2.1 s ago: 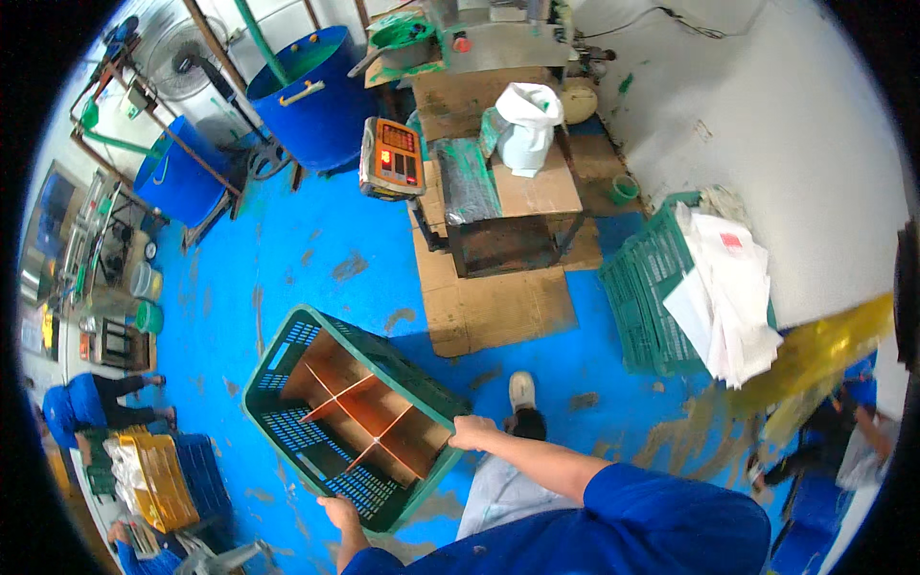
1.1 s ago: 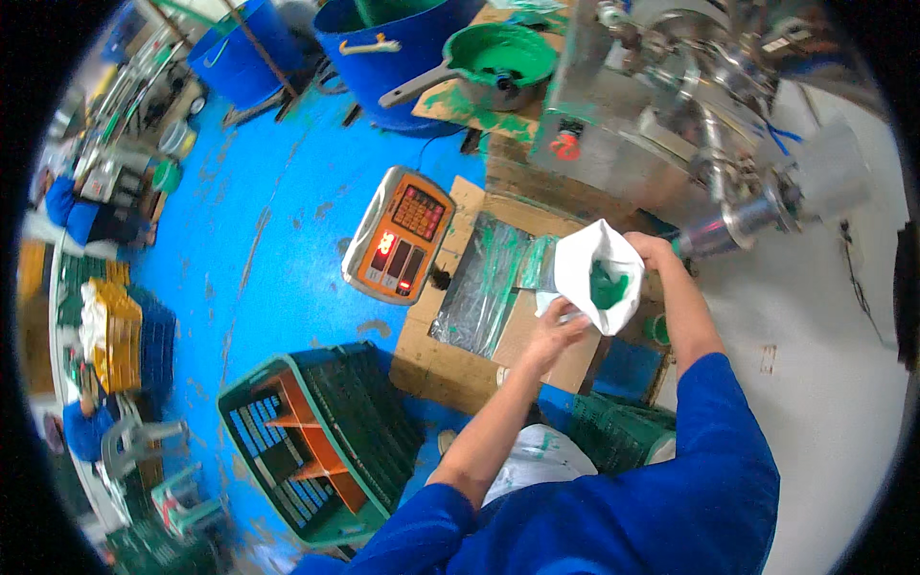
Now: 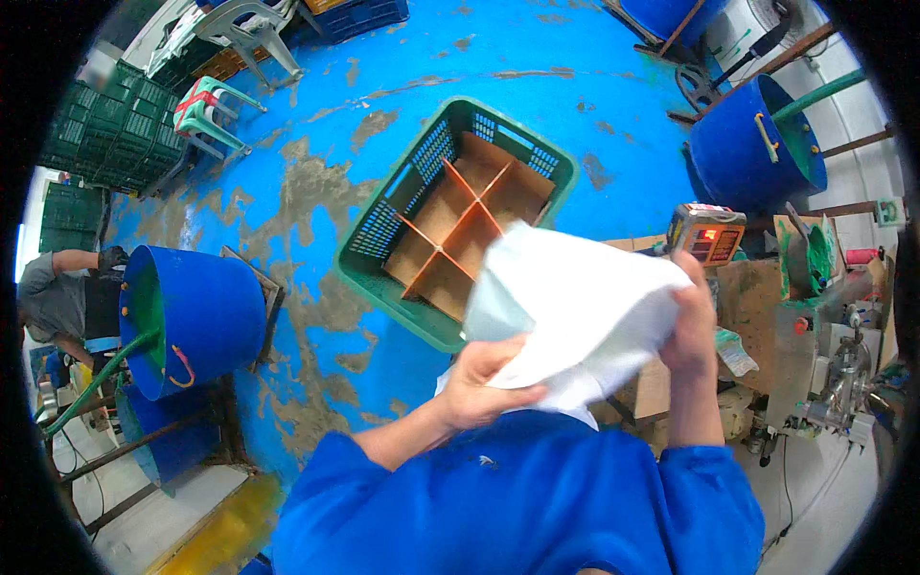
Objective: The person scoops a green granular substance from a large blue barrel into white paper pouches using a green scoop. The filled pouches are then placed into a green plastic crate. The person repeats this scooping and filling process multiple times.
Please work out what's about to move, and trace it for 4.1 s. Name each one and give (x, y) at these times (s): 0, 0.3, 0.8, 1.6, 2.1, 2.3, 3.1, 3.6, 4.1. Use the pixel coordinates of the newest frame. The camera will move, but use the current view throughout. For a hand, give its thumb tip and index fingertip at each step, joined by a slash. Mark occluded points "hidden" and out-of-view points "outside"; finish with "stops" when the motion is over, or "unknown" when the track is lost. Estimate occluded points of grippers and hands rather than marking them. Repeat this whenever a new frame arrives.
white paper pouch: (572, 313) (336, 248) (393, 204) (589, 323) stops
white paper pouch: (572, 536) (572, 536) (572, 536) (572, 536) (591, 526) (668, 499) (740, 342) (743, 343) (758, 358)
left hand: (539, 391)/(553, 362) (379, 300)/(374, 287) (328, 233)/(315, 233) (366, 193)/(360, 185) (684, 252)/(686, 249) (695, 373)/(689, 372) (744, 299)/(740, 298) (716, 339)/(722, 346) (701, 349)/(694, 341)
right hand: (673, 284)/(663, 276) (407, 205)/(408, 201) (405, 185)/(403, 172) (614, 287)/(611, 288) (607, 529)/(600, 535) (675, 478)/(670, 469) (742, 373)/(731, 372) (758, 372)/(748, 370) (766, 376)/(757, 361)

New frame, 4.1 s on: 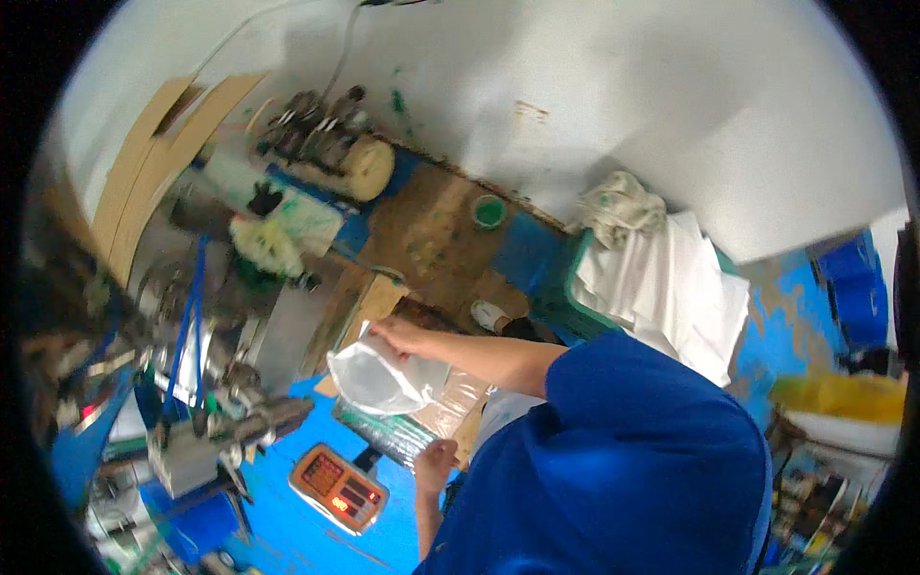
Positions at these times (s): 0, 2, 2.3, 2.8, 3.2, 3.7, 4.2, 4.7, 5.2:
white paper pouch: (381, 377) (400, 385) (400, 385) (400, 385) (400, 385) (400, 385) (428, 385) (440, 459) outside
white paper pouch: hidden (747, 186) (698, 218) (677, 299) (656, 306) (656, 306) hidden hidden hidden
left hand: (453, 446)/(453, 448) (455, 392)/(451, 393) (460, 411)/(460, 412) (519, 395)/(510, 391) (562, 410)/(526, 390) (487, 452)/(490, 424) (461, 413)/(456, 410) (462, 438)/(461, 438) outside
right hand: (371, 324)/(373, 339) (741, 213)/(731, 199) (702, 284)/(684, 271) (586, 307)/(593, 309) (498, 364)/(483, 402) (540, 388)/(528, 379) (398, 322)/(413, 306) (434, 366)/(430, 362) outside

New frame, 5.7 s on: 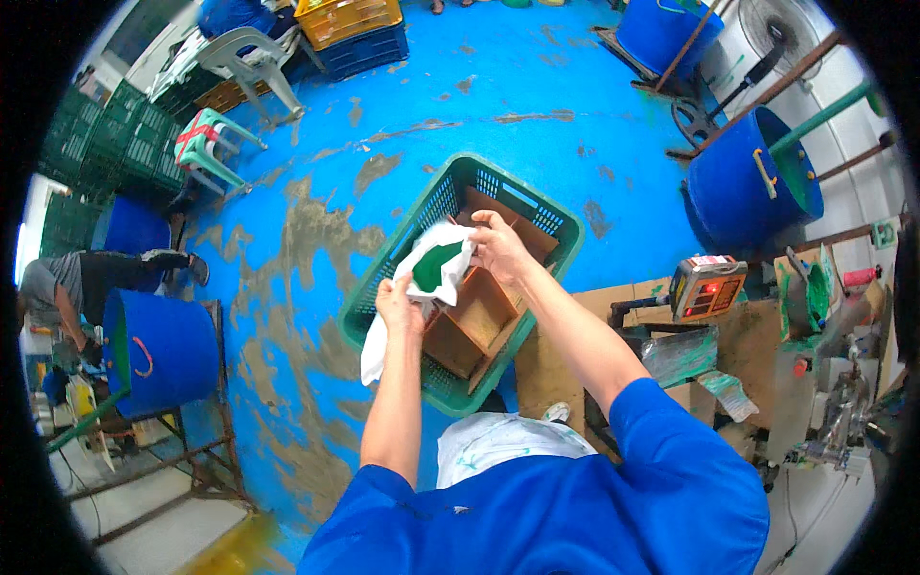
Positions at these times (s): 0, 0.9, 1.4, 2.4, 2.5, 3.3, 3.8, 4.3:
white paper pouch: (436, 264) (492, 248) (520, 240) stops
white paper pouch: hidden outside (713, 492) (759, 396) (761, 397) (758, 399) (745, 391) (738, 397)
left hand: (410, 273)/(397, 288) (635, 254)/(638, 248) (705, 423)/(690, 431) (745, 350)/(735, 344) (747, 349)/(738, 344) (695, 375)/(699, 360) (676, 390)/(673, 377) (596, 350)/(588, 338)
right hand: (472, 236)/(473, 220) (657, 549)/(643, 557) (701, 451)/(696, 438) (746, 409)/(736, 417) (745, 410)/(737, 417) (745, 414)/(739, 420) (745, 411)/(740, 420) (678, 462)/(673, 467)

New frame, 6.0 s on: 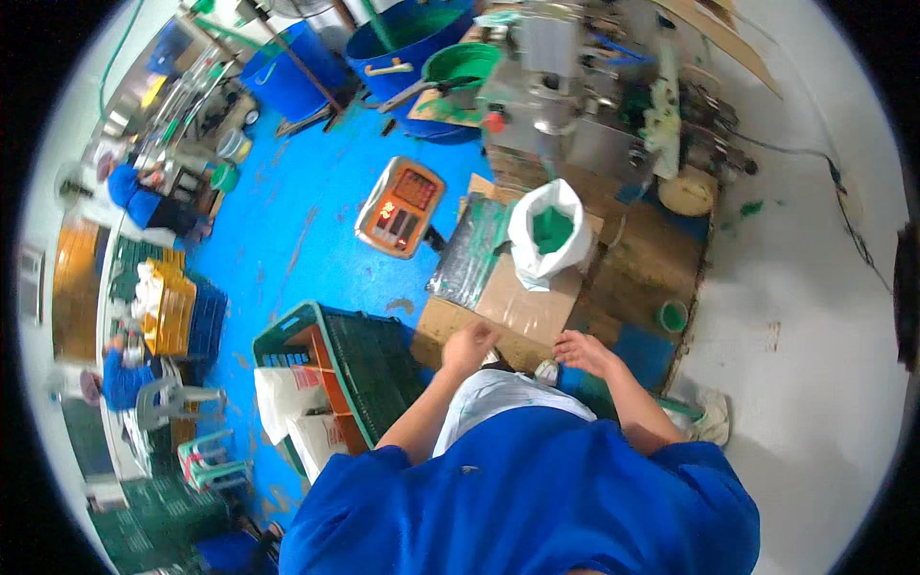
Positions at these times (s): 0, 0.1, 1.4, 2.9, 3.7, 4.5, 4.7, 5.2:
white paper pouch: (549, 233) (549, 233) (556, 245) (297, 373) hidden (264, 336) stops
white paper pouch: hidden hidden hidden hidden (650, 460) (537, 298) (531, 209) (545, 218)
left hand: (480, 345)/(473, 344) (500, 335)/(492, 333) (526, 265)/(522, 264) (288, 412)/(284, 413) (499, 287)/(497, 282) (508, 258)/(514, 266) (501, 191)/(499, 206) (508, 193)/(495, 204)
right hand: (567, 334)/(561, 341) (555, 334)/(545, 343) (582, 223)/(585, 220) (251, 322)/(246, 317) (674, 462)/(663, 482) (538, 264)/(527, 279) (567, 199)/(563, 216) (590, 214)/(593, 230)

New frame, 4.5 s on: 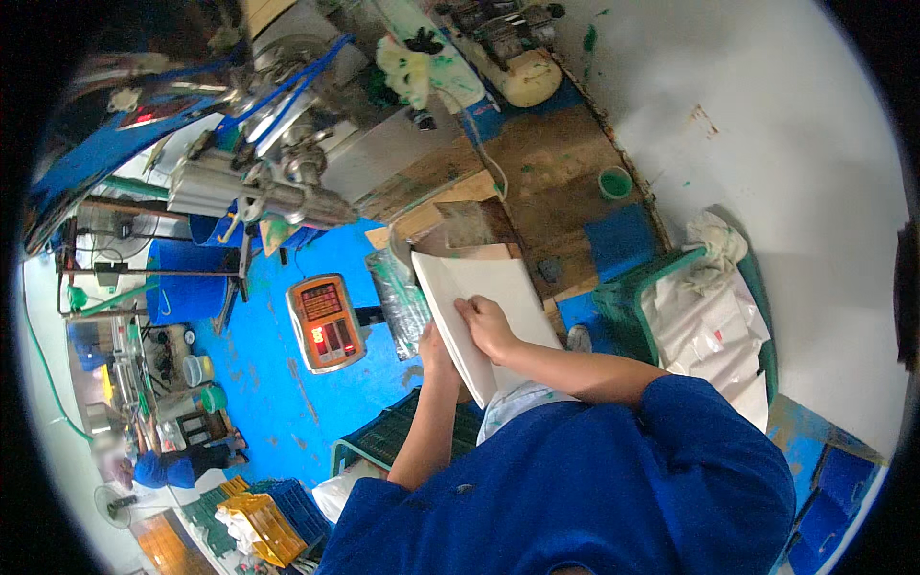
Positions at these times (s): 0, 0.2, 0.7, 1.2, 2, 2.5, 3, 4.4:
white paper pouch: (486, 319) (415, 252) (437, 238) (437, 234) (437, 217) (455, 237) stops
white paper pouch: (746, 406) (746, 406) (746, 406) (746, 406) (746, 406) (746, 412) (794, 416) (715, 321)
left hand: (437, 308)/(449, 307) (388, 258)/(399, 269) (400, 246)/(399, 263) (402, 258)/(408, 258) (460, 252)/(453, 253) (502, 312)/(498, 312) (689, 362)/(690, 349) (592, 358)/(580, 355)
right hand: (461, 295)/(465, 311) (437, 218)/(450, 232) (476, 200)/(491, 208) (474, 199)/(491, 199) (473, 187)/(493, 179) (708, 436)/(723, 425) (781, 426)/(786, 424) (664, 343)/(658, 334)

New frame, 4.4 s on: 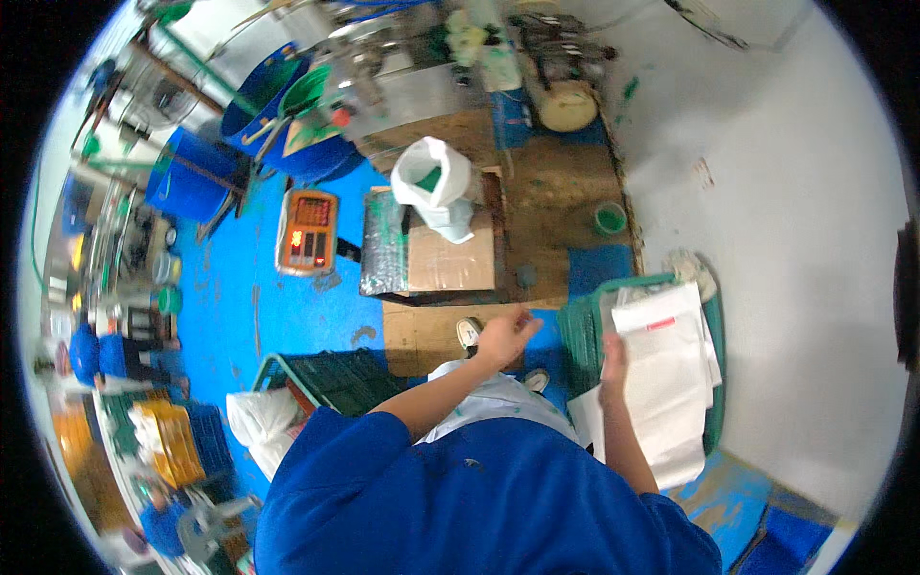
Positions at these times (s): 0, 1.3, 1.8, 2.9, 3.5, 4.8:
white paper pouch: (434, 187) (434, 187) (434, 187) (434, 187) (465, 204) (324, 470)
green-coated scoop with black handle: hidden (299, 107) (289, 129) (389, 185) (301, 115) hidden
left hand: (541, 325)/(529, 323) (292, 102)/(291, 106) (267, 132)/(275, 142) (367, 194)/(362, 197) (298, 128)/(289, 121) (334, 510)/(335, 499)
right hand: (614, 340)/(610, 335) (537, 228)/(533, 239) (544, 235)/(540, 245) (575, 243)/(569, 252) (494, 158)/(499, 163) (287, 429)/(283, 419)

